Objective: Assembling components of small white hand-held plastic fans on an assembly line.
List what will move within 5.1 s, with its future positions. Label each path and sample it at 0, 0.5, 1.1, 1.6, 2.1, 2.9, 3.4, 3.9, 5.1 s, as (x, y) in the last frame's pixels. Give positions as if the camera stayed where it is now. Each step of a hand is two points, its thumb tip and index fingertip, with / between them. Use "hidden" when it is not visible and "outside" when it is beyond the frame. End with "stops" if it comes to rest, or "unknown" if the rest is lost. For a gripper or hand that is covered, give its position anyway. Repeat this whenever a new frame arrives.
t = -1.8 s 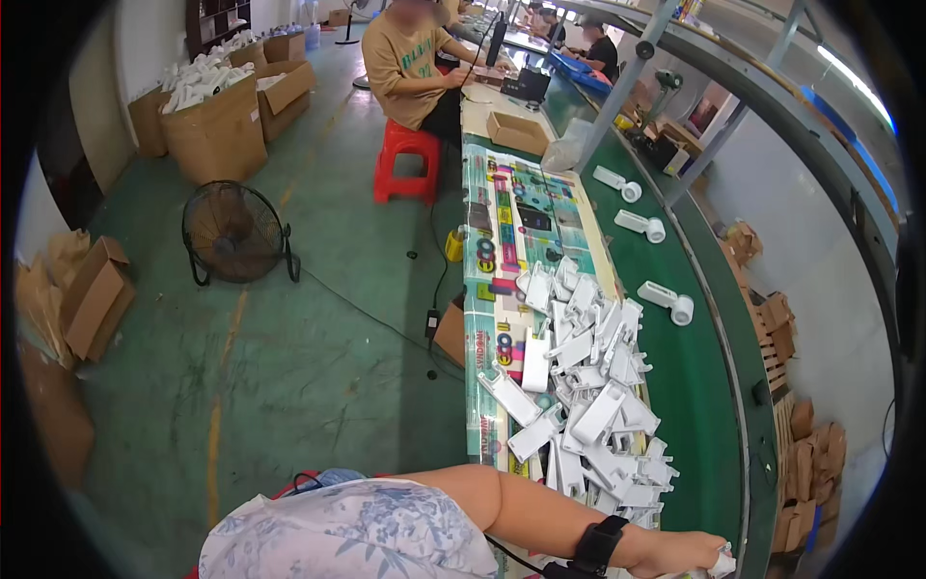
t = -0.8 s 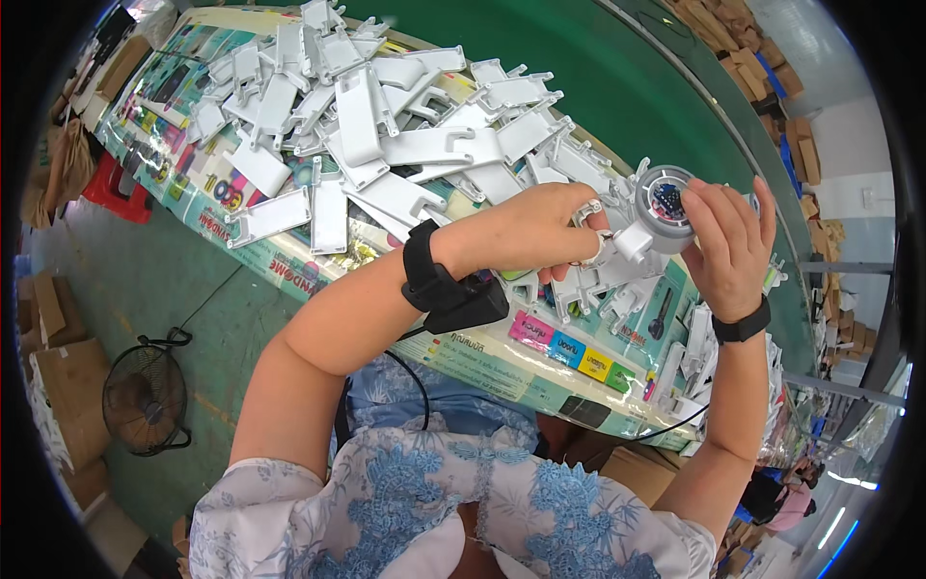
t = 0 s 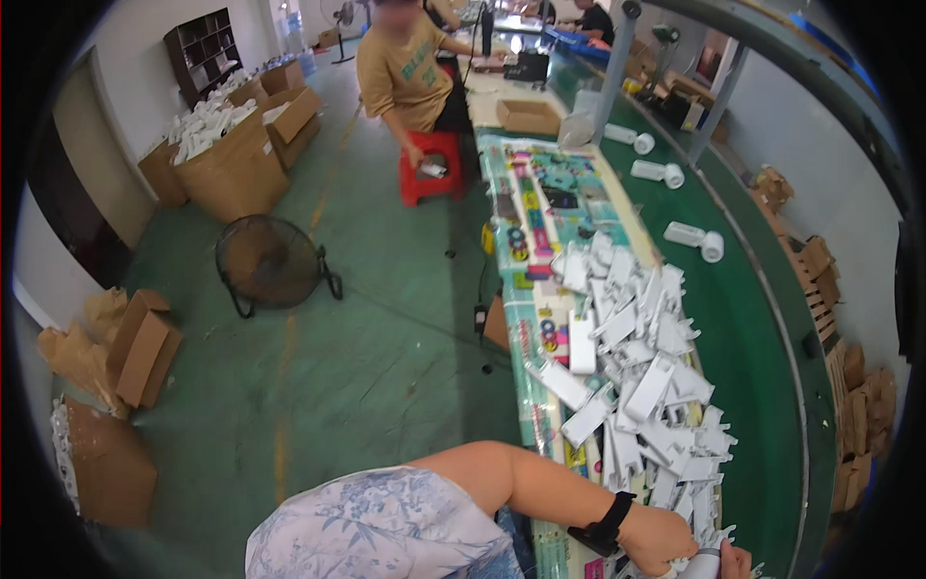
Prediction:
white hand-held fan with green battery: (700, 565) (706, 552) (715, 531) (740, 490) (738, 466) (737, 457) (739, 454) (714, 448) (779, 389)
white hand-held fan with green battery: (780, 546) (780, 546) (780, 546) (780, 546) (780, 546) (780, 546) (780, 546) (780, 546) (767, 527)
left hand: (659, 565)/(674, 555) (697, 528)/(727, 520) (710, 557)/(722, 550) (697, 519)/(706, 508) (727, 463)/(737, 459) (722, 460)/(734, 454) (721, 475)/(729, 459) (719, 470)/(737, 443) (756, 395)/(760, 375)
right hand: outside/(722, 543) (750, 342)/(774, 219) (743, 544)/(779, 511) (774, 551)/(803, 515) (715, 565)/(715, 570) (715, 512)/(758, 480) (711, 495)/(751, 457) (733, 531)/(737, 513) (751, 529)/(758, 530)

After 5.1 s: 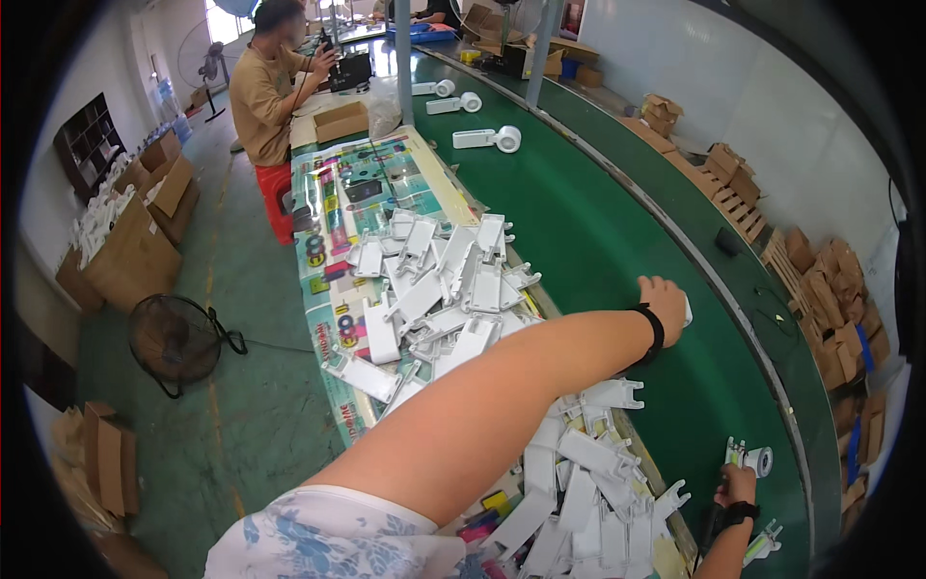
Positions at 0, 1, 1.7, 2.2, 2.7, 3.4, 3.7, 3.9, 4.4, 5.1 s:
white hand-held fan with green battery: (684, 310) (621, 289) stops
white hand-held fan with green battery: (745, 459) (569, 553) (603, 557) (613, 577) outside (597, 535) (594, 484) (594, 487) (593, 476) (590, 469)
left hand: (666, 323)/(663, 299) (589, 526)/(613, 545) (574, 546)/(597, 542) (564, 568)/(580, 555) (538, 574)/(563, 556) (582, 557)/(593, 552) (589, 497)/(607, 498) (591, 504)/(615, 497) (590, 496)/(619, 484) (589, 487)/(619, 473)
right hand: (724, 467)/(736, 465) outside/(655, 529) outside/(648, 562) outside/(649, 577) outside/(602, 558) outside/(677, 541) outside/(650, 555) outside/(641, 558) outside/(631, 556) outside/(628, 560)

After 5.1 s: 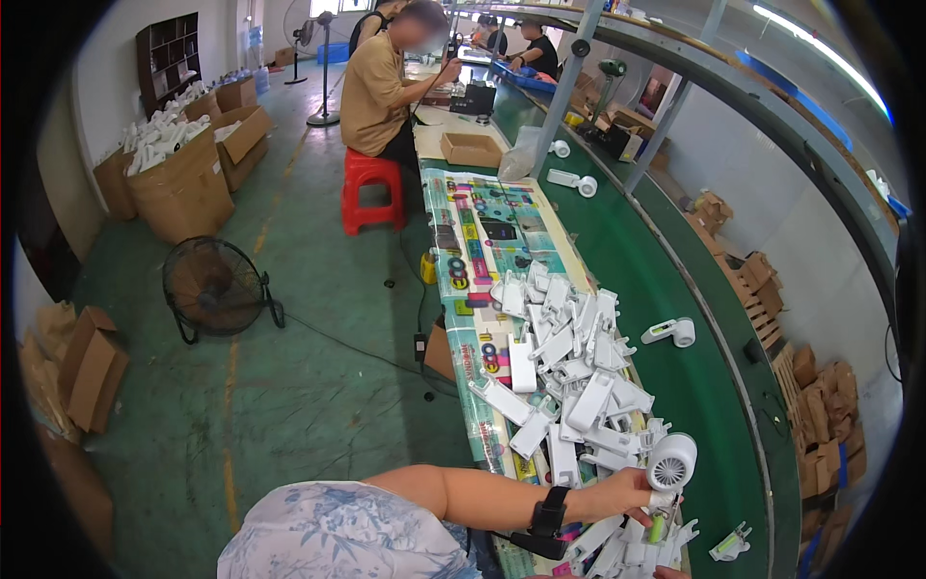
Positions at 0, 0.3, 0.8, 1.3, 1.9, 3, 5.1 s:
white hand-held fan with green battery: (667, 485) (667, 477) (665, 475) (642, 423) (623, 416) (659, 472) (711, 367)
left hand: (669, 495)/(679, 491) (670, 486)/(679, 483) (667, 485)/(677, 480) (646, 446)/(662, 439) (640, 434)/(654, 433) (665, 478)/(672, 473) (704, 373)/(703, 365)
right hand: outside/(663, 565) outside/(664, 565) outside/(658, 575) (698, 573)/(703, 567) (744, 518)/(750, 511) outside/(686, 578) (705, 504)/(696, 523)

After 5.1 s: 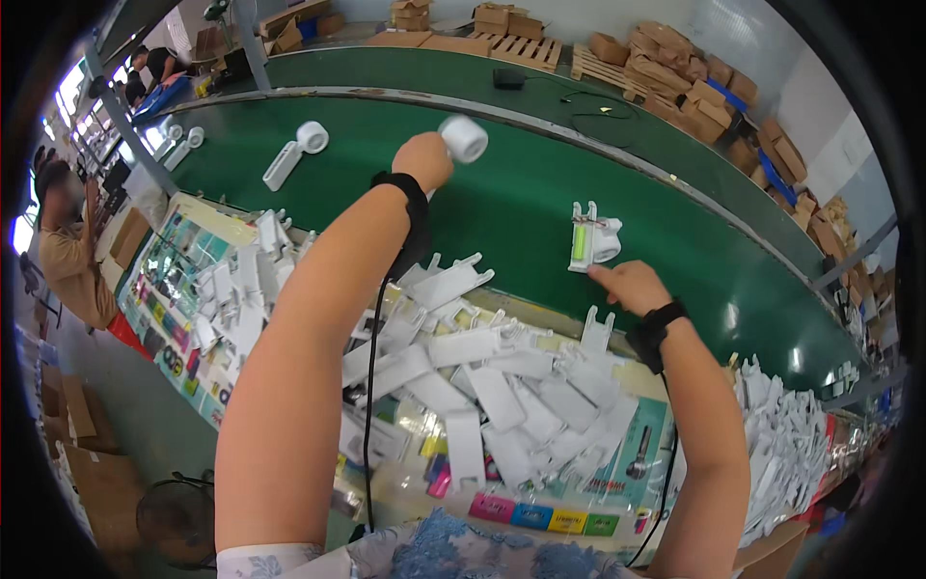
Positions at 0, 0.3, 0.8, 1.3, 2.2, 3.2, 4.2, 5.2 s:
white hand-held fan with green battery: (456, 142) (475, 161) (306, 179) stops
white hand-held fan with green battery: (592, 237) (588, 222) (547, 328) (506, 484) (513, 533) (492, 355) (448, 358) (433, 359)
white plastic handle cover: hidden hidden hidden hidden hidden (580, 415) (486, 408) (488, 394)
left hand: (443, 159)/(436, 153) (465, 156)/(448, 147) (527, 262)/(569, 273) (443, 478)/(475, 471) (468, 546)/(471, 519) (490, 369)/(513, 347) (475, 394)/(476, 362) (427, 386)/(448, 360)
right hand: (595, 274)/(611, 294) (599, 239)/(601, 260) (581, 409)/(596, 394) (601, 481)/(596, 505) (532, 560)/(520, 517) (592, 452)/(572, 439) (491, 425)/(490, 366) (525, 414)/(535, 388)

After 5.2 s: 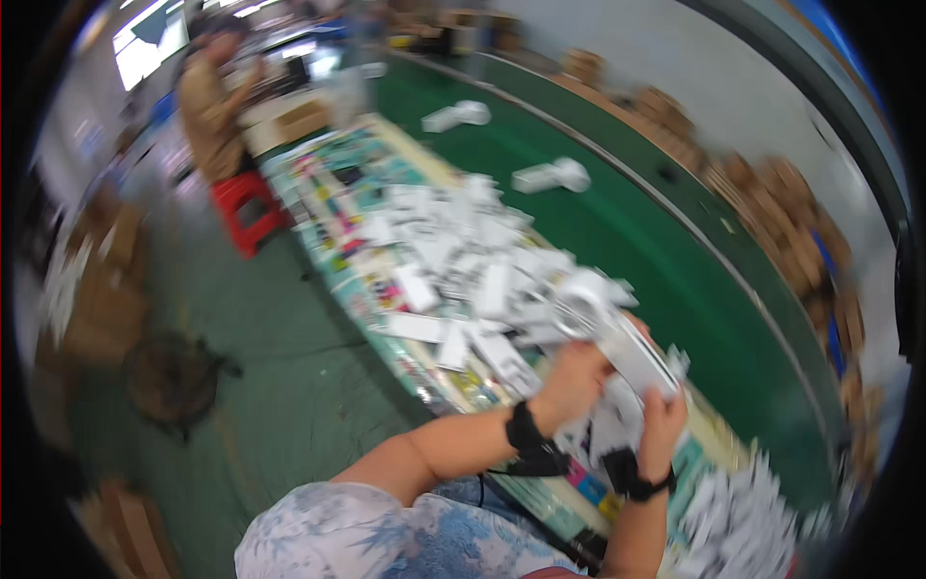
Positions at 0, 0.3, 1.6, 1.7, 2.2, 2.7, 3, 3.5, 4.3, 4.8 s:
white hand-held fan with green battery: (605, 330) (616, 338) (609, 336) (605, 335) (643, 324) (633, 318) (646, 342) (654, 368) (660, 373) (658, 375)
left hand: (615, 336)/(631, 327) (609, 330)/(624, 324) (614, 341)/(626, 325) (612, 345)/(621, 320) (623, 369)/(634, 316) (629, 361)/(630, 335) (625, 375)/(638, 341) (624, 399)/(643, 364) (625, 393)/(633, 372) (624, 392)/(636, 372)
right hand: (650, 386)/(652, 379) (633, 391)/(654, 392) (640, 392)/(647, 399) (644, 388)/(641, 395) (659, 373)/(621, 403) (618, 382)/(586, 401) (643, 382)/(636, 377) (659, 383)/(652, 360) (669, 385)/(665, 361) (665, 386)/(662, 363)

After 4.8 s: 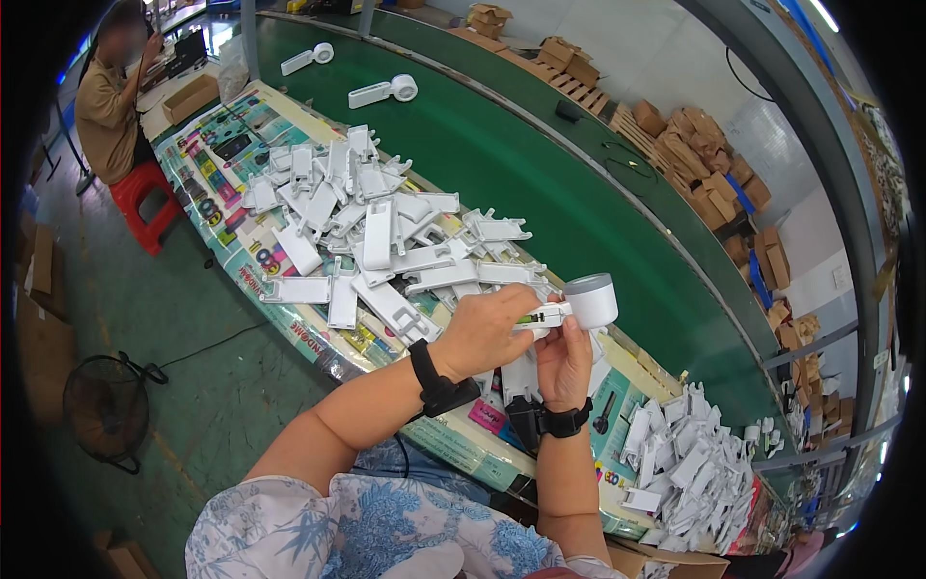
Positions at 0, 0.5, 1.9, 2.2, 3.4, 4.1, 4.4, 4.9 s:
white hand-held fan with green battery: (564, 308) (580, 329) (519, 471) (522, 468) (571, 204) (559, 196) (556, 197) (524, 164)
thin yellow-green tool: hidden hidden hidden hidden (607, 427) (584, 429) stops
left hand: (528, 329)/(539, 307) (543, 348)/(558, 321) (476, 470)/(501, 453) (478, 466)/(503, 452) (543, 185)/(579, 181) (529, 177)/(562, 168) (529, 180)/(559, 169) (511, 157)/(507, 142)
right hand: (574, 319)/(568, 296) (597, 347)/(595, 313) (621, 383)/(609, 367) (621, 381)/(611, 367) (598, 415)/(593, 408) (570, 419)/(575, 409) stops

